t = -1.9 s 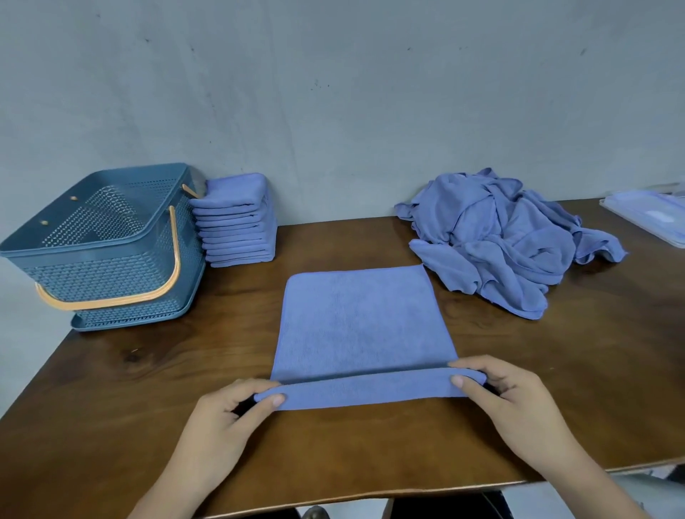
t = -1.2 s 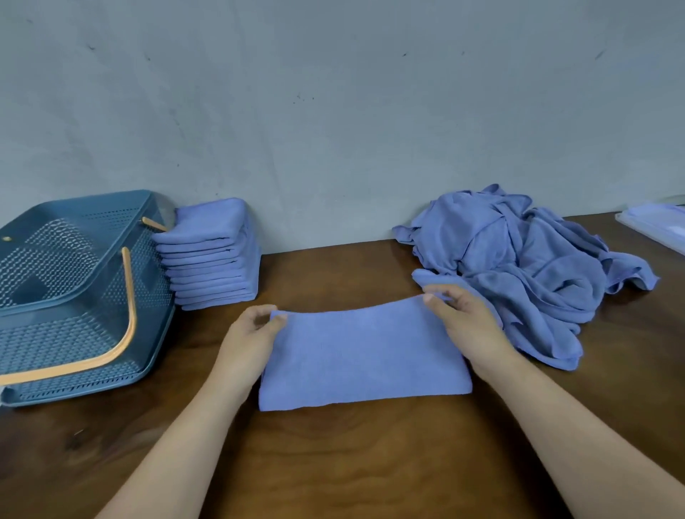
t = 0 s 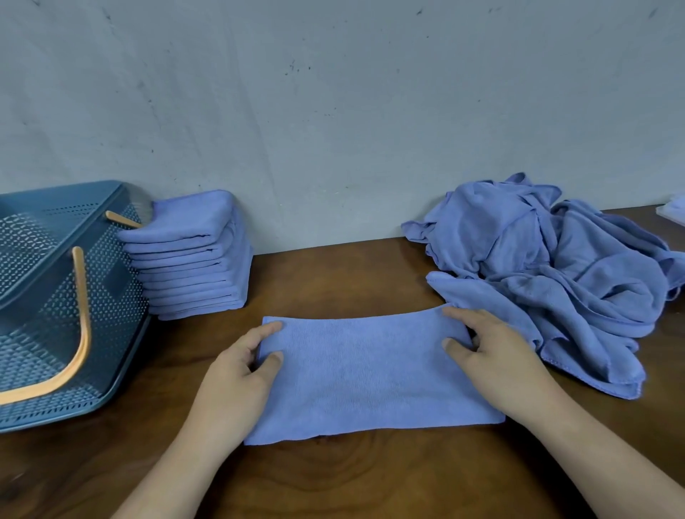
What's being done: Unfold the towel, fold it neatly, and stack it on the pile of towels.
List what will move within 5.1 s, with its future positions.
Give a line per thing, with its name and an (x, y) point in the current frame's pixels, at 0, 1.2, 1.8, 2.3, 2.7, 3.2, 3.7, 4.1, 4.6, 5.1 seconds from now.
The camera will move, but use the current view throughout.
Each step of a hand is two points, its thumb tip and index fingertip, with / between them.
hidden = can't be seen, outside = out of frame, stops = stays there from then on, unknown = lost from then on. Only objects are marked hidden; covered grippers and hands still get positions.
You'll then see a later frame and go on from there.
blue towel: (369, 375) (361, 384) (375, 385) (388, 407) (384, 400) (385, 398) (386, 402) (371, 412) (350, 411) (301, 433)
left hand: (277, 352)/(282, 320) (354, 408)/(347, 343) (344, 381)/(331, 329) (405, 429)/(395, 349) (409, 423)/(393, 342) (405, 421)/(390, 343) (395, 437)/(380, 355) (287, 464)/(289, 373) (280, 482)/(283, 366) (275, 449)/(246, 336)
right hand: (445, 337)/(445, 304) (381, 412)/(381, 338) (420, 342)/(416, 312) (435, 368)/(455, 356) (454, 354)/(449, 321) (444, 364)/(422, 332) (449, 413)/(430, 326) (446, 414)/(432, 316) (430, 358)/(401, 309) (306, 394)/(287, 327)

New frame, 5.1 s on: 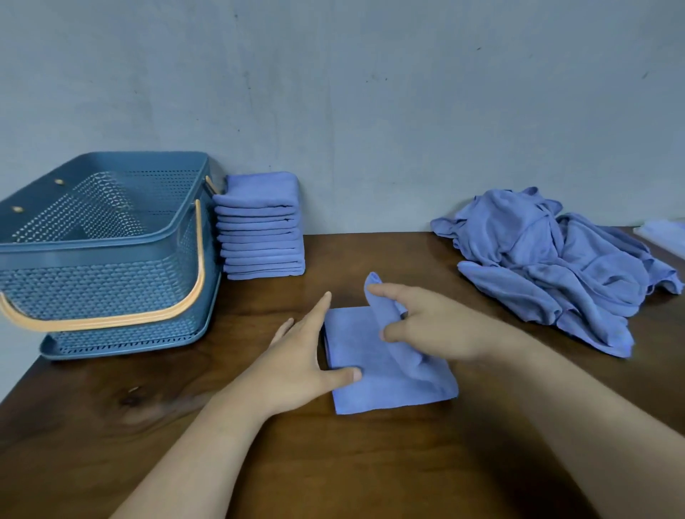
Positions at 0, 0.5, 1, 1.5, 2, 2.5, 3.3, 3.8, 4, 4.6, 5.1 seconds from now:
blue towel: (383, 362) (367, 365) (373, 356) (365, 356) (361, 349) (369, 363) (376, 357) (355, 284) (321, 233) (256, 175) (253, 182)
left hand: (365, 371)/(331, 288) (346, 363)/(325, 293) (333, 332)/(321, 306) (344, 324)/(327, 311) (323, 300)/(327, 300) (356, 327)/(362, 300) (314, 304)/(313, 283) (252, 277)/(262, 267) (241, 270)/(245, 256) (267, 277)/(262, 257) (273, 283)/(265, 263)
right hand: (390, 331)/(369, 282) (352, 355)/(344, 300) (385, 339)/(371, 315) (344, 375)/(354, 309) (356, 352)/(357, 304) (364, 350)/(366, 303) (390, 322)/(406, 331) (361, 245)/(342, 242) (328, 190)/(298, 186) (278, 178)/(266, 169) (269, 173)/(265, 169)

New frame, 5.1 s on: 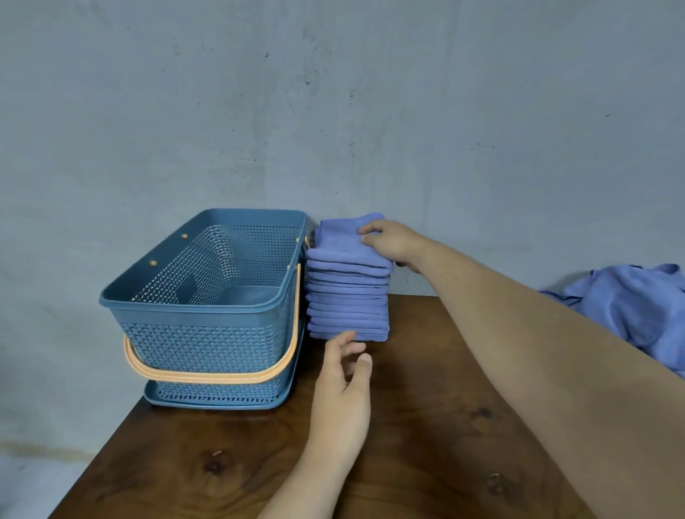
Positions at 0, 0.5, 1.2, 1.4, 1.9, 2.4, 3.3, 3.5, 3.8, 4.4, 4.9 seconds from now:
blue Yoga Fitness towel: hidden hidden outside outside outside (645, 435) outside (637, 501) (629, 495) (566, 469) (538, 432)
left hand: (364, 355)/(358, 332) (377, 367)/(383, 347) (521, 429)/(526, 422) (601, 436)/(608, 417) (602, 453)/(615, 427) (434, 370)/(463, 340) (566, 396)/(558, 403) (499, 354)/(491, 360) (407, 339)/(406, 336) (467, 368)/(464, 357) (450, 369)/(446, 324)
right hand: (364, 233)/(359, 228) (467, 351)/(457, 329) (673, 425)/(683, 384) (676, 420)/(667, 399) (667, 410)/(650, 392) (655, 420)/(640, 406) (633, 437)/(635, 460) (606, 454)/(576, 409) (627, 446)/(649, 478) (585, 410)/(568, 373) (543, 352)/(541, 327)

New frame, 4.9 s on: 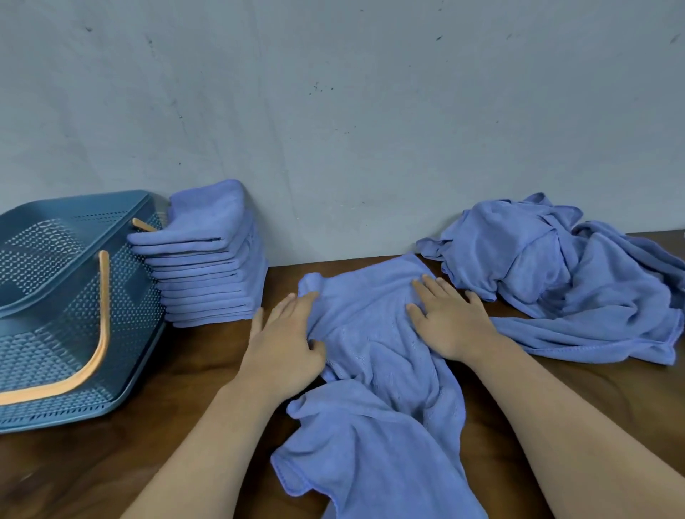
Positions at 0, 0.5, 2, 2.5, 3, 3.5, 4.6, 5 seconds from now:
blue Yoga Fitness towel: (375, 385) (379, 383) (375, 428) (377, 429) (374, 441) (391, 437) outside outside
left hand: (312, 336)/(310, 290) (324, 316)/(309, 282) (302, 412)/(308, 391) (301, 443)/(314, 441) outside outside outside (175, 487)/(203, 500)
right hand: (411, 301)/(416, 277) (418, 298)/(416, 286) (439, 399)/(429, 359) (458, 425)/(451, 422) outside (590, 506)/outside outside (661, 430)/(638, 425)

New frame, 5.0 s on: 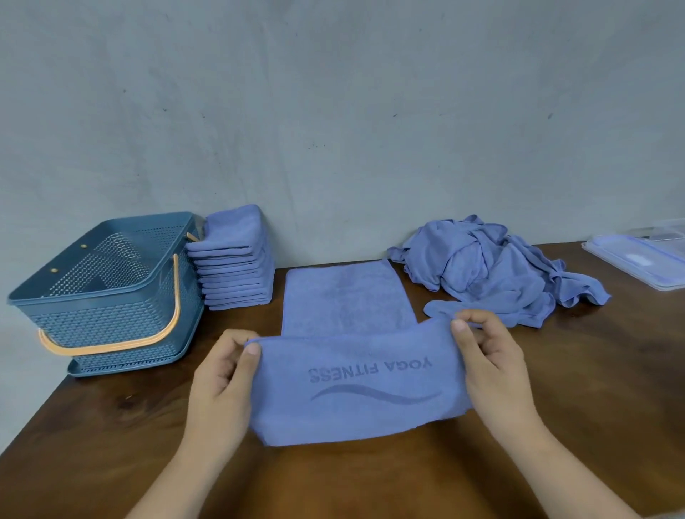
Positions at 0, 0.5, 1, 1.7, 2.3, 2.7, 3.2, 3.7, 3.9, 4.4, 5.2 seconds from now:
blue Yoga Fitness towel: (355, 362) (355, 326) (352, 339) (356, 411) (354, 385) (353, 379) (348, 368) stops
left hand: (257, 348)/(266, 357) (279, 262)/(273, 252) (341, 325)/(330, 300) (332, 374)/(328, 342) (299, 326)/(298, 313) (293, 348)/(296, 343) (279, 306)/(277, 296) (281, 329)/(292, 328) (287, 326)/(297, 321) (290, 329)/(291, 312) (283, 326)/(285, 307)
right hand: (456, 325)/(452, 325) (409, 246)/(408, 240) (359, 321)/(362, 296) (370, 367)/(370, 338) (382, 324)/(383, 303) (406, 342)/(405, 337) (398, 305)/(397, 294) (413, 311)/(396, 299) (398, 324)/(393, 311) (400, 310)/(396, 296) (400, 310)/(394, 289)

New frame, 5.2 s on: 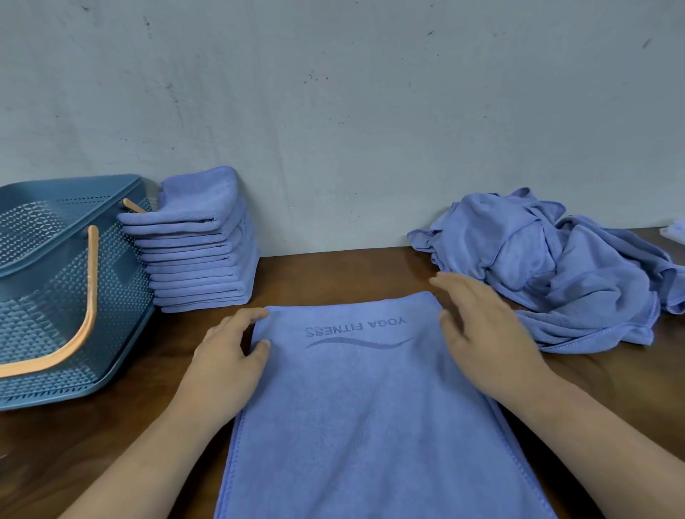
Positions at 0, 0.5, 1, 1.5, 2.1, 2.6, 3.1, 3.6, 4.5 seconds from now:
blue Yoga Fitness towel: (366, 405) (364, 410) (365, 417) (369, 426) (360, 449) (371, 447) (373, 437) (363, 430) (359, 451)
left hand: (265, 339)/(269, 310) (252, 331)/(255, 306) (331, 373)/(322, 322) (336, 370)/(319, 323) (340, 470)/(321, 386) (334, 385)/(314, 337) (326, 333)/(310, 303) (315, 344)/(301, 312) outside
right hand: (441, 317)/(431, 285) (410, 340)/(409, 300) (369, 413)/(381, 328) (395, 361)/(412, 313) (422, 501)/(447, 396) (370, 403)/(364, 350) (383, 323)/(391, 286) (388, 336)/(384, 300) outside

